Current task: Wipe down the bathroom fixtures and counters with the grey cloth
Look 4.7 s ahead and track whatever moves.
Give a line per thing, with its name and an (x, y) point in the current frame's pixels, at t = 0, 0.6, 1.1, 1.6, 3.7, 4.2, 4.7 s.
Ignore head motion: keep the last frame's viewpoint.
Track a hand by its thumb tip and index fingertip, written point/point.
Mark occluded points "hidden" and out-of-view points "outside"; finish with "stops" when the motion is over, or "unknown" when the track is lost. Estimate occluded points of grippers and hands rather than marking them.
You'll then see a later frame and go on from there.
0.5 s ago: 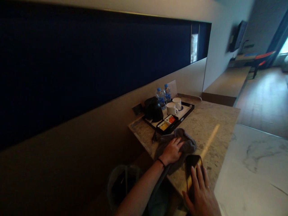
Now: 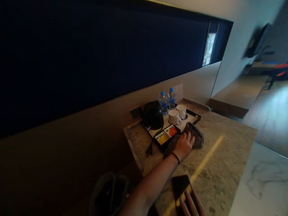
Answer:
grey cloth: (187, 139) (154, 151) (170, 137) (154, 104) (227, 122) (197, 121) (178, 146)
black smartphone: (186, 207) (177, 202) stops
left hand: (191, 142)/(194, 137) (152, 164)/(153, 147) (169, 146)/(172, 135) (157, 104)/(159, 100) (242, 125)/(239, 120) (203, 123)/(203, 117) (179, 151)/(183, 146)

